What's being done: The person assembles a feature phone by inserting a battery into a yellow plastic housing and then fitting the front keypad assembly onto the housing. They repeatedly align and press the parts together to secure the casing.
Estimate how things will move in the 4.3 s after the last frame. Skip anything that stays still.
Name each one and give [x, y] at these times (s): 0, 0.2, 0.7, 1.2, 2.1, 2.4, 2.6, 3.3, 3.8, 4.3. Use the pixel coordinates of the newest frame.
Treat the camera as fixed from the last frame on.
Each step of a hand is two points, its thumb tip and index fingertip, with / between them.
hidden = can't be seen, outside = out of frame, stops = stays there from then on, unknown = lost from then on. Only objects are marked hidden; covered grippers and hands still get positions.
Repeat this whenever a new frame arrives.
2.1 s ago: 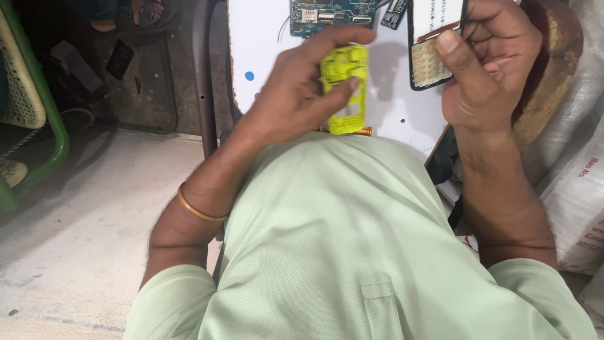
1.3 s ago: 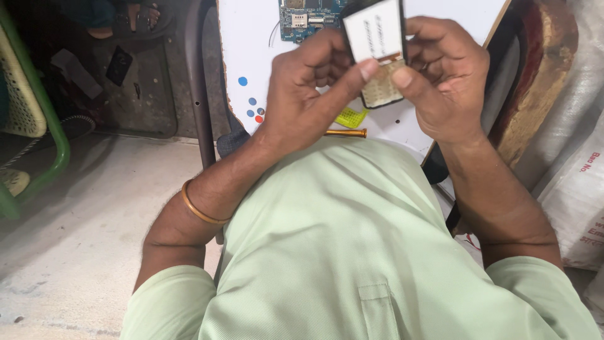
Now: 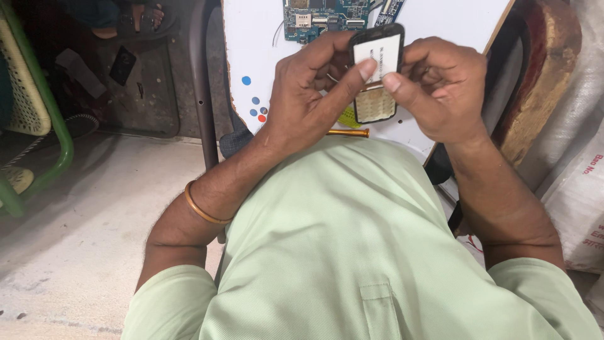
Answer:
black phone front assembly with keypad and screen: [377, 75] [377, 77] [379, 94] [368, 89] [384, 75] [386, 88] [393, 94] [380, 78] [381, 68] [381, 61]
left hand: [365, 69]/[371, 47] [368, 68]/[373, 51] [378, 82]/[380, 65] [363, 64]/[364, 65] [369, 73]/[374, 55] [375, 86]/[374, 76] [383, 93]/[376, 85] [365, 68]/[363, 65] [367, 68]/[371, 57] [368, 75]/[368, 60]
right hand: [392, 77]/[395, 70] [388, 77]/[392, 70] [401, 68]/[409, 58] [390, 72]/[388, 64] [397, 65]/[403, 62] [405, 69]/[408, 50] [404, 65]/[406, 57] [417, 42]/[398, 26] [389, 72]/[394, 37] [404, 56]/[401, 28]

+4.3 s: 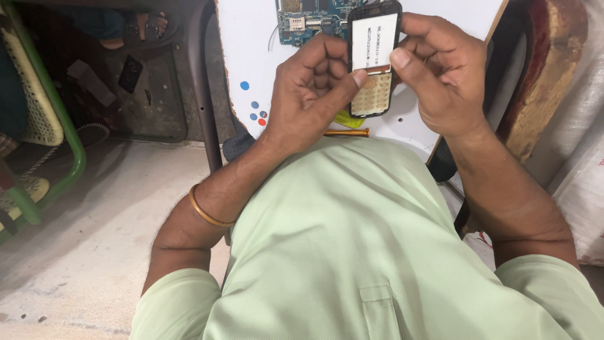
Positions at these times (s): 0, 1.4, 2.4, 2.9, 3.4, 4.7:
black phone front assembly with keypad and screen: [373, 60] [383, 75] [382, 77] [382, 77] [383, 77] [379, 49]
left hand: [360, 76]/[359, 61] [367, 83]/[372, 69] [357, 65]/[375, 72] [357, 72]/[375, 72] [357, 72]/[376, 72] [357, 82]/[379, 59]
right hand: [395, 55]/[391, 27] [415, 50]/[410, 30] [408, 58]/outside [410, 60]/[431, 10] [410, 59]/[431, 16] [404, 58]/[407, 19]

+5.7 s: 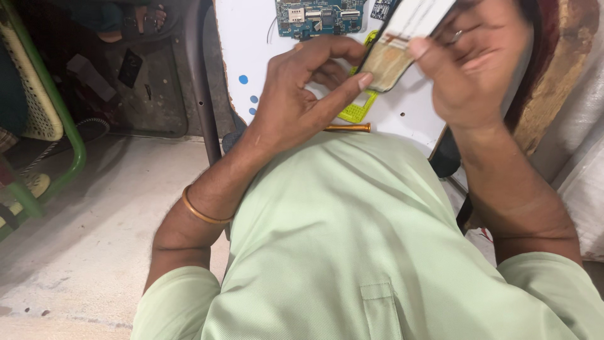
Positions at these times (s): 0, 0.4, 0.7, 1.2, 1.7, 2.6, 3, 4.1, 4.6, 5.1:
yellow plastic phone housing: [362, 98] [373, 78] [349, 65] [335, 44] [338, 40] [367, 60] [362, 52] [366, 30] [371, 28] [361, 27]
black phone front assembly with keypad and screen: [404, 33] [457, 6] [447, 12] [397, 40] [395, 51] [337, 46] [329, 36] [339, 28] [345, 27] [360, 29]
left hand: [361, 81]/[358, 55] [362, 89]/[344, 78] [336, 67]/[327, 75] [322, 51]/[311, 60] [335, 53]/[341, 24] [326, 50]/[343, 40] [319, 47]/[337, 35] [332, 49]/[337, 2] [331, 43]/outside [335, 43]/[343, 4]
right hand: [421, 43]/[444, 8] [486, 11]/outside [472, 19]/outside [402, 45]/outside [407, 50]/outside [379, 112]/[374, 17] [368, 99]/[366, 62] [358, 73]/[394, 13] [365, 68]/[404, 7] [348, 83]/[392, 9]

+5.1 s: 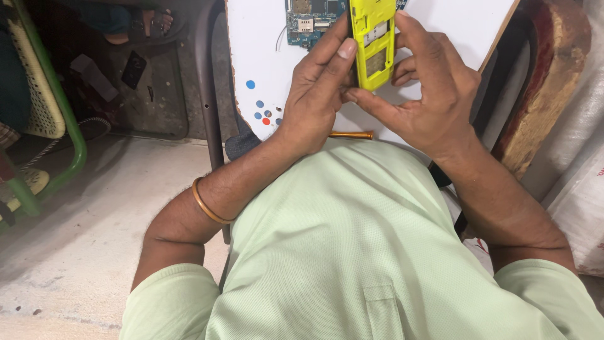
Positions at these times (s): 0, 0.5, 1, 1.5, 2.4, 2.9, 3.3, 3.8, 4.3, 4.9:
yellow plastic phone housing: [375, 36] [366, 38] [366, 34] [431, 31] [397, 78] [400, 75] [396, 81] [400, 68] [409, 54] [410, 66]
black phone front assembly with keypad and screen: [368, 40] [362, 44] [356, 39] [354, 31] [392, 65] [393, 70] [396, 84] [399, 71] [401, 51] [401, 60]
left hand: [344, 51]/[352, 16] [330, 44]/[344, 7] [326, 37]/[338, 6] [325, 42]/[336, 4] [386, 87]/[394, 42] [384, 86]/[402, 53] [387, 81]/[412, 62] [373, 74]/[395, 45] [389, 94]/[391, 48] [392, 103]/[383, 76]
right hand: [355, 90]/[402, 21] [380, 68]/[411, 18] [371, 73]/[401, 24] [472, 44]/[486, 14] [411, 55]/[447, 20] [414, 51]/[436, 36] [413, 58]/[431, 43] [422, 52]/[444, 51] [426, 53]/[443, 10] [402, 70]/[432, 12]

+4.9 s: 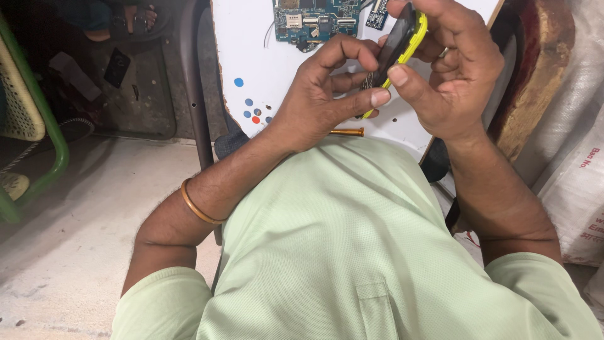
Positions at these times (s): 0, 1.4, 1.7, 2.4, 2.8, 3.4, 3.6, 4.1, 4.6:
yellow plastic phone housing: [400, 59] [382, 55] [385, 55] [383, 51] [382, 55] [391, 54] [391, 58] [385, 63] [385, 67]
black phone front assembly with keypad and screen: [391, 54] [381, 54] [380, 50] [381, 48] [379, 51] [383, 41] [382, 45] [378, 52] [378, 61]
left hand: [382, 98]/[373, 71] [358, 67]/[373, 21] [371, 77]/[374, 25] [360, 71]/[367, 29] [353, 69]/[370, 29] [351, 67]/[368, 41] [352, 67]/[375, 44] [358, 72]/[382, 41] [371, 95]/[380, 38]
right hand: [392, 64]/[422, 4] [423, 27]/[422, 5] [404, 41]/outside [426, 25]/[423, 5] [413, 38]/outside [405, 48]/outside [400, 46]/outside [392, 53]/[416, 1] [414, 55]/[411, 11]

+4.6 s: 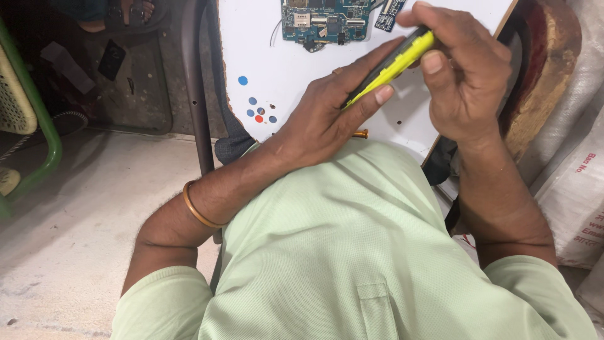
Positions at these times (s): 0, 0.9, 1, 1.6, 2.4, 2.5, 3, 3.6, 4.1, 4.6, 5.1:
yellow plastic phone housing: [393, 69] [397, 89] [394, 82] [379, 77] [388, 68] [387, 68] [383, 62] [381, 70] [379, 74] [374, 68] [375, 75]
black phone front assembly with keypad and screen: [386, 62] [392, 80] [387, 72] [379, 75] [387, 68] [386, 68] [383, 62] [374, 58] [374, 61] [363, 60] [366, 69]
left hand: [378, 96]/[389, 39] [390, 112]/[394, 61] [386, 102]/[382, 63] [350, 56]/[374, 64] [380, 107]/[374, 45] [380, 107]/[373, 46] [377, 99]/[370, 37] [366, 79]/[365, 58] [363, 77]/[391, 45] [356, 71]/[382, 34] [362, 91]/[394, 55]
right hand: [423, 57]/[422, 12] [431, 75]/[428, 46] [426, 68]/[427, 37] [403, 99]/[417, 21] [415, 86]/[425, 17] [416, 87]/[425, 17] [408, 81]/[426, 6] [410, 66]/[415, 15] [387, 64]/[401, 7] [350, 133]/[400, 17] [354, 136]/[397, 25]

